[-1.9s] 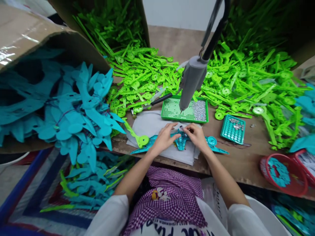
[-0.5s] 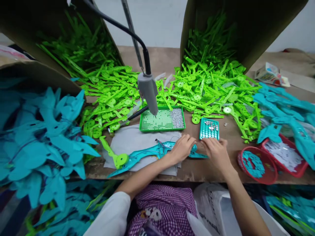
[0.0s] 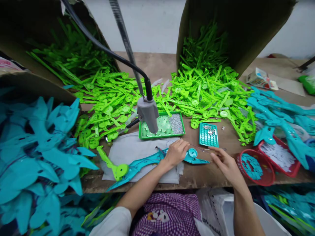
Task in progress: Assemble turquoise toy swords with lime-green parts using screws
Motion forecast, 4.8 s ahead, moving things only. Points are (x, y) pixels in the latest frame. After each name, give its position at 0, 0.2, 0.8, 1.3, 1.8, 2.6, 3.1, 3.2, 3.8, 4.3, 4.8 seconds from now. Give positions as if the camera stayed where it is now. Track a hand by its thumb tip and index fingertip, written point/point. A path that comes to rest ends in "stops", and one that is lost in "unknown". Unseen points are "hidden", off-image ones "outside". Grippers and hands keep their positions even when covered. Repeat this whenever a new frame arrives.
lime-green arm piece with round hub: hidden hidden hidden hidden hidden (194, 137) (203, 136) (207, 136) (202, 140) (201, 143) (197, 147)
small teal tray of button batteries: (209, 135) (209, 135) (209, 135) (209, 135) (209, 135) (209, 135) (217, 131) (220, 130) stops
thin dark wire strand: (207, 149) (207, 149) (194, 147) (193, 146) (192, 141) (183, 135) (182, 134) (182, 135) (186, 139) (189, 143) (193, 147)
left hand: (188, 145)/(188, 148) (188, 146)/(186, 150) (193, 149)/(196, 151) (192, 148)/(192, 146) (190, 144)/(190, 143) (183, 136)/(181, 134) (182, 135)/(181, 134) (182, 135)/(181, 134) (187, 143)/(187, 142) (186, 146)/(186, 146) (188, 150)/(190, 151)
right hand: (212, 155)/(209, 149) (217, 151)/(216, 150) (198, 147)/(197, 149) (203, 125)/(199, 123) (226, 114)/(230, 117) (197, 142)/(192, 141) (208, 140)/(202, 137) (212, 143)/(206, 140) (202, 155)/(199, 144) (191, 159)/(190, 148) (200, 151)/(201, 138)

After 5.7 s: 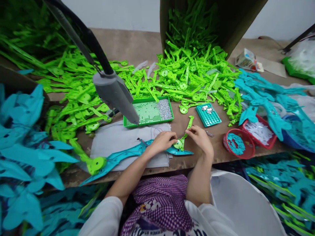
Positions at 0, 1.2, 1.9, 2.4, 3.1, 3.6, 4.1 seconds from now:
lime-green arm piece with round hub: (186, 134) (187, 131) (189, 127) (188, 129) (189, 130) stops
thin dark wire strand: (182, 136) (188, 132) (190, 127) (189, 128) (189, 129) (190, 129) (191, 128)
left hand: (177, 141)/(178, 142) (187, 133)/(188, 134) (189, 142)/(187, 138) (186, 143)/(186, 141) (185, 144)/(185, 144) (185, 144)/(184, 145) (189, 130)/(189, 127)
right hand: (187, 132)/(187, 135) (189, 133)/(188, 134) (193, 124)/(192, 125) (191, 124)/(192, 127) (191, 127)/(190, 127) stops

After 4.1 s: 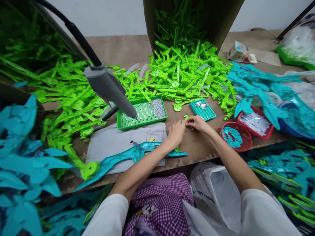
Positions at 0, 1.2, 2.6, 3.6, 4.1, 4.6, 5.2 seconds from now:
thin dark wire strand: (185, 125) (182, 130) (182, 130) (181, 132) (180, 134) (179, 137) (179, 138)
left hand: (183, 127)/(184, 125) (179, 135)/(178, 136) (181, 135)/(178, 138) (181, 136)/(181, 132) (176, 138)/(179, 139) (170, 146)/(178, 144) (168, 145)/(173, 143)
right hand: (184, 125)/(185, 125) (184, 125)/(185, 125) (185, 124)/(185, 125) (184, 134)/(181, 130) (182, 133)/(181, 132) (182, 133)/(181, 132) (180, 137)/(181, 131)

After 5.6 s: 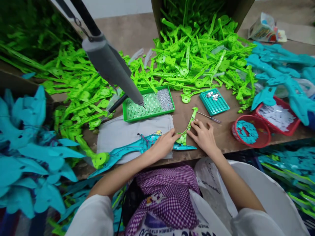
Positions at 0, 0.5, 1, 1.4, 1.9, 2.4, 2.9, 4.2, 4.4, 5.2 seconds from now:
thin dark wire strand: (186, 130) (186, 131) (183, 133) (181, 134) (179, 135) (179, 135) (179, 135) (179, 136) (179, 136) (186, 131)
left hand: (173, 140)/(181, 136) (172, 140)/(177, 139) (176, 138)/(180, 139) (173, 141)/(179, 140) (162, 138)/(168, 140) (161, 138)/(168, 143) (162, 137)/(168, 141) (166, 137)/(165, 142) (164, 138)/(167, 142) (180, 131)/(184, 131)
right hand: (188, 131)/(190, 124) (190, 130)/(190, 124) (185, 139)/(180, 135) (185, 142)/(180, 137) (185, 144)/(178, 138) (189, 144)/(176, 139) (187, 145)/(177, 140) (187, 144)/(177, 139) (188, 145)/(177, 140) (192, 127)/(189, 124)

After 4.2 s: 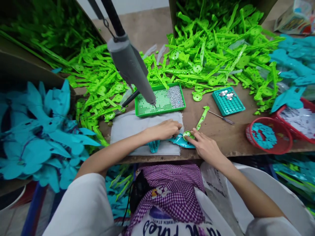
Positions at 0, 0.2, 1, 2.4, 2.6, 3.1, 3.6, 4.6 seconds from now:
thin dark wire strand: (188, 133) (188, 133) (196, 129) (196, 130) (197, 129) (197, 128) (198, 127) (198, 126)
left hand: (174, 133)/(173, 138) (173, 134)/(176, 138) (190, 129)/(193, 129) (191, 134)/(194, 132) (190, 134)/(193, 132) (191, 135)/(194, 132) (190, 135)/(199, 127) (191, 134)/(198, 130)
right hand: (195, 143)/(186, 137) (196, 143)/(185, 137) (203, 125)/(200, 122) (195, 133)/(194, 128) (201, 135)/(198, 128) (203, 136)/(195, 131) (207, 128)/(200, 122) (205, 129)/(197, 125)

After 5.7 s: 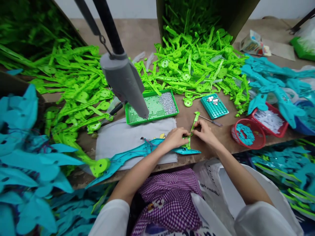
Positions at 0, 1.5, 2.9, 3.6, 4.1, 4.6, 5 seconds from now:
translucent white plastic cover strip: hidden hidden hidden (236, 68) (216, 124) (201, 131) (199, 130)
left hand: (187, 140)/(190, 137) (187, 140)/(195, 130) stops
right hand: (193, 130)/(195, 128) (195, 125)/(197, 123) (213, 85)/(215, 79) (241, 70)/(245, 69) (210, 126)/(210, 124) (199, 132)/(200, 125) (196, 131)/(199, 124)

